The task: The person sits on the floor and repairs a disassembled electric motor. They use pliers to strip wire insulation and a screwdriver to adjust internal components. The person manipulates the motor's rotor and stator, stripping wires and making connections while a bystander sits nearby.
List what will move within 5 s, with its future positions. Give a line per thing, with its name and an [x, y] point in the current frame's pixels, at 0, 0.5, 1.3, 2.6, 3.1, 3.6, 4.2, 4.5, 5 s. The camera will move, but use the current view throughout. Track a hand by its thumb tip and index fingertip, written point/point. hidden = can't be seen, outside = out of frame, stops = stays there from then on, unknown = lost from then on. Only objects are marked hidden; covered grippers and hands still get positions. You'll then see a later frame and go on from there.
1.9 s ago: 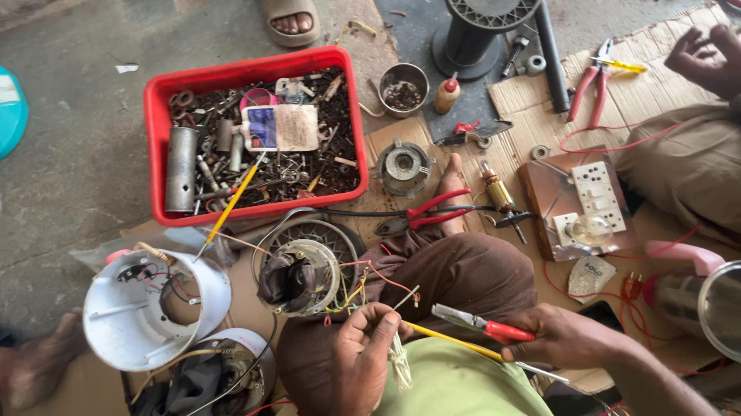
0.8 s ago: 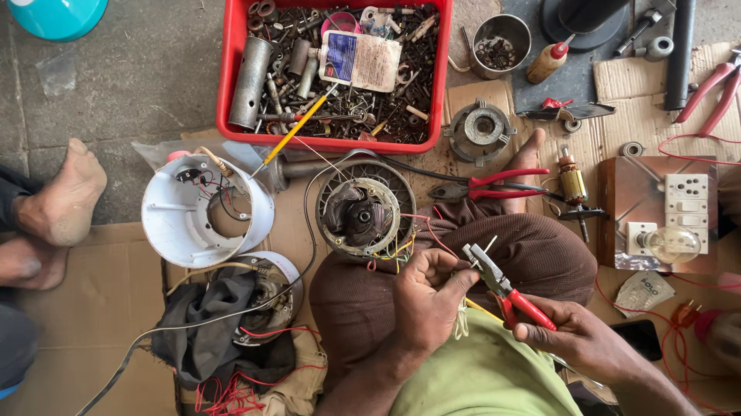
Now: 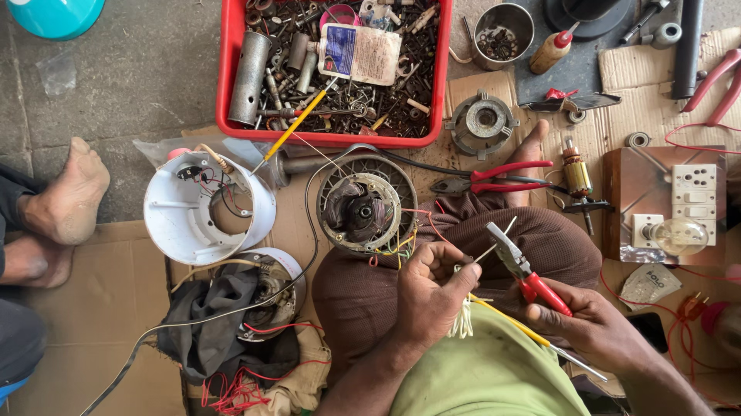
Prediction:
red-handled combination pliers: [527, 277] [508, 288] [534, 298] [542, 279] [538, 271] [534, 272] [533, 275] [527, 276] [552, 280]
bundle of white insulating sleeve: [463, 318] [459, 321] hidden [437, 296] hidden hidden hidden hidden hidden
left hand: [476, 268]/[465, 261] [475, 265]/[467, 259] [483, 278]/[479, 251] [498, 261]/[495, 265] [507, 242]/[506, 246] [504, 245]/[506, 249] [506, 246]/[503, 252] [499, 250]/[494, 255] [485, 121]/[483, 144]
right hand: [530, 310]/[517, 296] [511, 324]/[499, 298] [516, 334]/[509, 316] [535, 298]/[522, 276] [533, 295]/[517, 275] [532, 320]/[519, 283] [533, 305]/[521, 285] [528, 305]/[523, 295] [558, 312]/[547, 294]

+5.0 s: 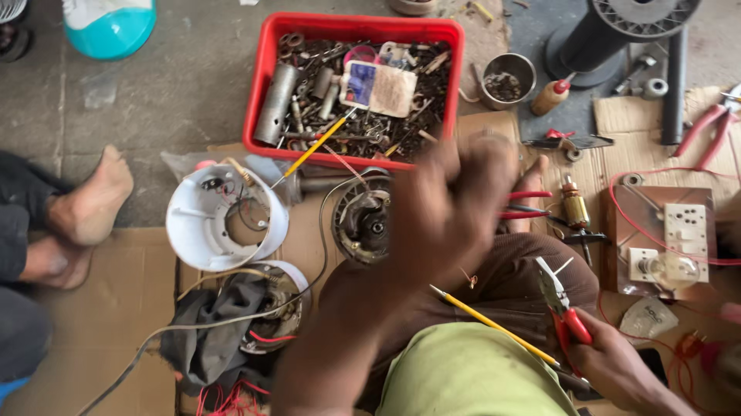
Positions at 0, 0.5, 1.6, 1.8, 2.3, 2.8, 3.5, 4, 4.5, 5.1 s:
red-handled combination pliers: [563, 313] [556, 335] [532, 335] hidden hidden hidden hidden hidden hidden hidden
short white sleeve piece: [564, 266] [532, 276] [312, 229] [305, 226] [290, 205] stops
left hand: [508, 153]/[505, 173] [537, 291]/[515, 255] [327, 241]/[306, 228] [321, 234]/[300, 225] [303, 213]/[293, 206] stops
right hand: [568, 351]/[556, 332] [557, 363]/[545, 335] [446, 215]/[441, 194] [390, 211]/[390, 183] [351, 211]/[347, 199] [349, 218]/[347, 212] stops

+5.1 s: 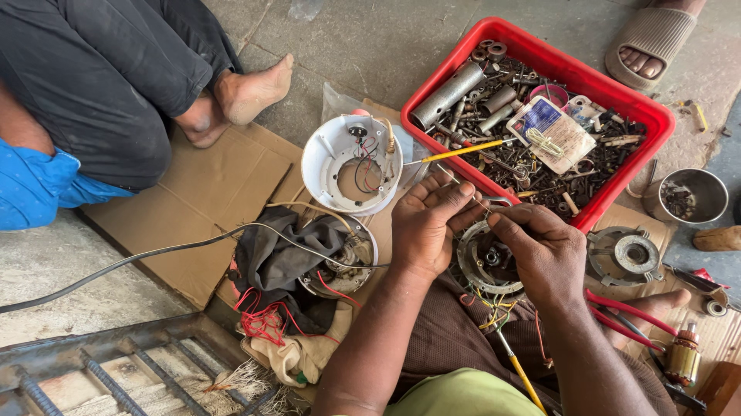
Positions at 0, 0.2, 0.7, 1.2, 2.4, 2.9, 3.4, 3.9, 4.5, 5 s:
short white sleeve piece: [449, 176] [454, 179] [462, 188] [469, 186] hidden [513, 187] [524, 193] [497, 212] [502, 210] [513, 210]
left hand: [462, 189]/[451, 177] [468, 190]/[455, 179] [475, 196]/[457, 184] [483, 202]/[465, 185] [506, 208]/[494, 192] [529, 214]/[506, 193] [539, 219]/[512, 196] [514, 228]/[495, 199] [521, 227]/[497, 195] [527, 230]/[502, 194]
right hand: [496, 222]/[496, 215] [496, 221]/[496, 214] [496, 219]/[497, 211] [495, 218]/[497, 210] [527, 237]/[528, 226] [508, 213]/[509, 203] [518, 206]/[518, 196] [532, 256]/[533, 242] [539, 257]/[538, 242] [533, 254]/[534, 239]

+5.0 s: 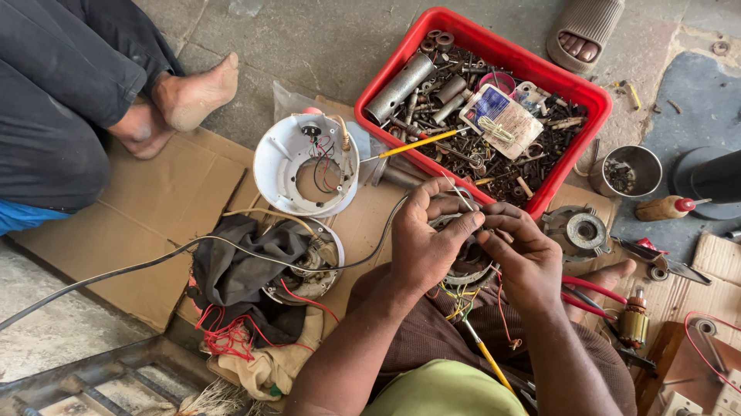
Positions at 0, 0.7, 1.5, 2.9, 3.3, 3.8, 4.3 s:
short white sleeve piece: [463, 198] [473, 209] hidden hidden hidden hidden hidden
motor stator with wires: [465, 254] [465, 254] [474, 256] [474, 264] stops
left hand: [477, 216]/[453, 183] [463, 182]/[435, 153] [512, 189]/[496, 170] [532, 190]/[513, 166] [532, 187]/[509, 165] [532, 188]/[507, 166] [537, 192]/[509, 167]
right hand: [485, 239]/[485, 225] [476, 238]/[478, 226] [500, 224]/[500, 212] [509, 230]/[511, 236] [504, 237]/[508, 238] [506, 235]/[511, 233] [504, 229]/[505, 224]

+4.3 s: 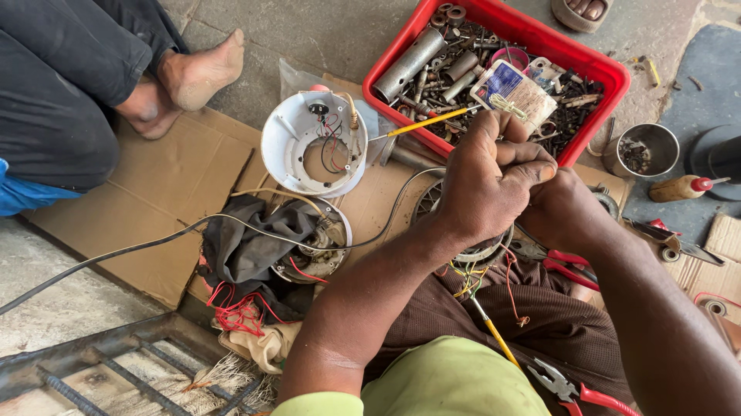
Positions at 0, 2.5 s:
motor stator with wires: [482, 245] [502, 185]
left hand: [548, 166]/[520, 140] [502, 223]/[477, 171]

